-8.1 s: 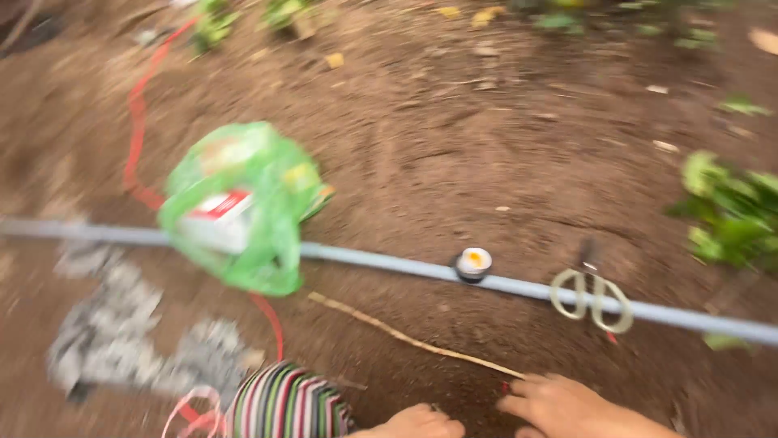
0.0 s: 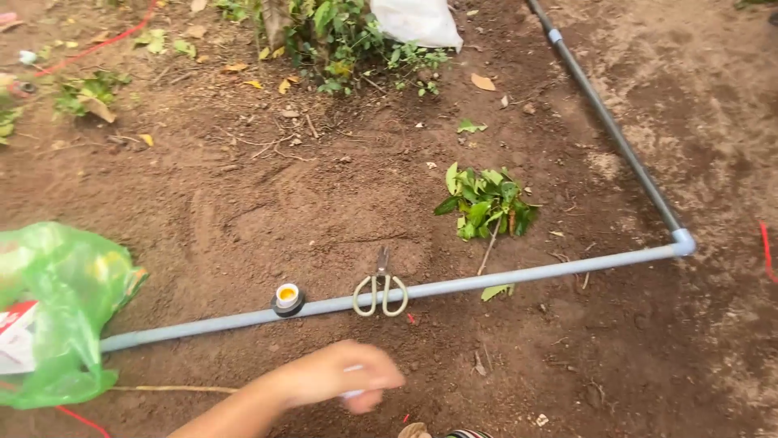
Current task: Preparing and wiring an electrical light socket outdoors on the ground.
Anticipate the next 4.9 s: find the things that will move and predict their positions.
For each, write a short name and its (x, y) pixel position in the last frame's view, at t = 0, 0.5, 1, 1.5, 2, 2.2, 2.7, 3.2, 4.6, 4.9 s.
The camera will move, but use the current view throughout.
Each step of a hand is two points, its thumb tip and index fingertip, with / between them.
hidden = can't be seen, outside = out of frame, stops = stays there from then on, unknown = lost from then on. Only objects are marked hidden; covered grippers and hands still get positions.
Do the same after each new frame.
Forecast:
red electrical wire: (767, 252) (512, 329) (285, 320) (262, 293) outside outside (325, 413) (336, 409) (347, 409) (343, 411)
white plastic socket cap: (353, 387) (382, 271) outside (164, 334) (289, 350) (326, 355) (314, 356) (332, 367) (339, 375) (333, 369)
left hand: (388, 381)/(392, 393) (374, 217)/(414, 200) outside (304, 388)/(313, 375) outside (348, 357)/(360, 334) (336, 354)/(336, 344) (353, 367)/(351, 361) (359, 376)/(348, 368) (356, 366)/(345, 357)

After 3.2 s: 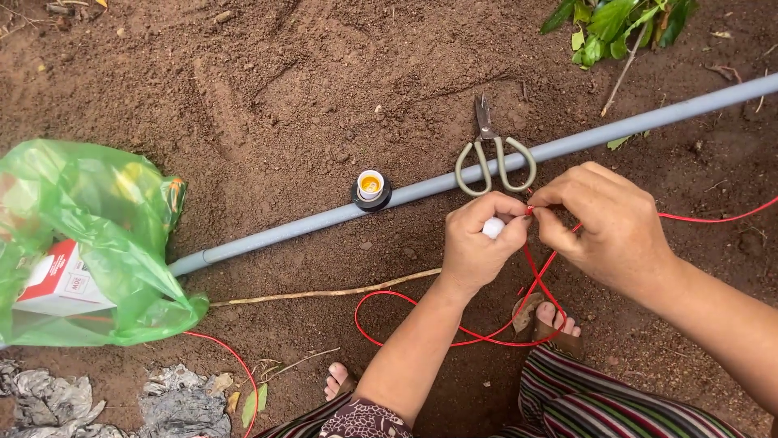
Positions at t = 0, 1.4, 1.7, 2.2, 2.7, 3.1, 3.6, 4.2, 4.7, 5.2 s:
red electrical wire: (543, 286) (556, 282) (544, 284) (547, 281) (565, 289) (572, 303) (552, 305) (545, 313) (542, 309) (562, 309)
white plastic socket cap: (492, 227) (512, 237) (502, 231) (496, 228) (495, 228) (481, 224) (489, 223) (483, 221) (486, 227) (471, 213)
left hand: (523, 223)/(522, 217) (539, 234)/(530, 228) (535, 223)/(521, 214) (513, 211)/(515, 211) (499, 202)/(504, 199) (459, 186)/(498, 186) (460, 196)/(502, 184) (450, 190)/(481, 174) (444, 179)/(491, 181) (430, 194)/(446, 181)
right hand: (544, 211)/(543, 207) (549, 225)/(551, 223) (554, 212)/(546, 215) (550, 208)/(538, 209) (530, 222)/(528, 211) (538, 220)/(529, 219) (537, 226)/(537, 226) (528, 230)/(521, 225) (515, 218)/(525, 216) (529, 234)/(530, 225)

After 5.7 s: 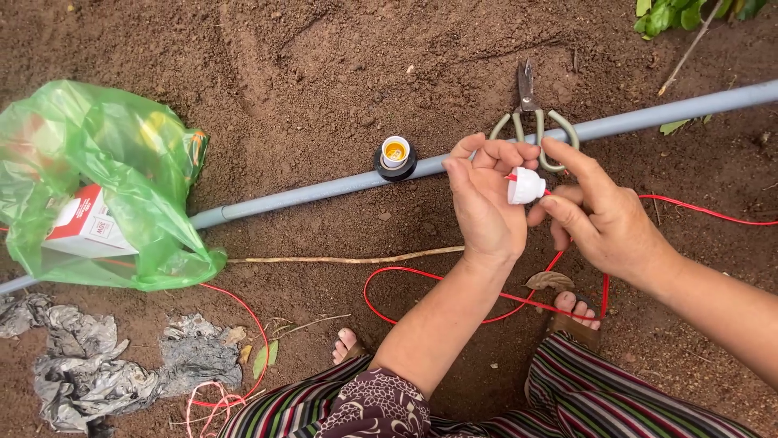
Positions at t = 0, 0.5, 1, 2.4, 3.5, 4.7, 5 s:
red electrical wire: (604, 298) (602, 286) (566, 274) (558, 252) (525, 242) (497, 230) (496, 233)
white plastic socket cap: (525, 186) (547, 173) (533, 173) (535, 200) (555, 268) (508, 264) (510, 269)
scissors with pale green handles: (529, 118) (529, 118) (529, 118) (529, 118) (529, 118) (554, 132) (557, 211)
left hand: (446, 163)/(480, 137) (536, 171)/(539, 140) (523, 161)/(530, 139) (548, 172)/(547, 163) (492, 169)/(492, 164) (455, 178)/(460, 173) (462, 175)/(459, 169)
right hand: (551, 207)/(551, 140) (559, 211)/(577, 146) (555, 199)/(550, 189) (568, 165)/(565, 166) (575, 134)/(579, 115) (558, 191)/(549, 117) (550, 259)/(531, 173)

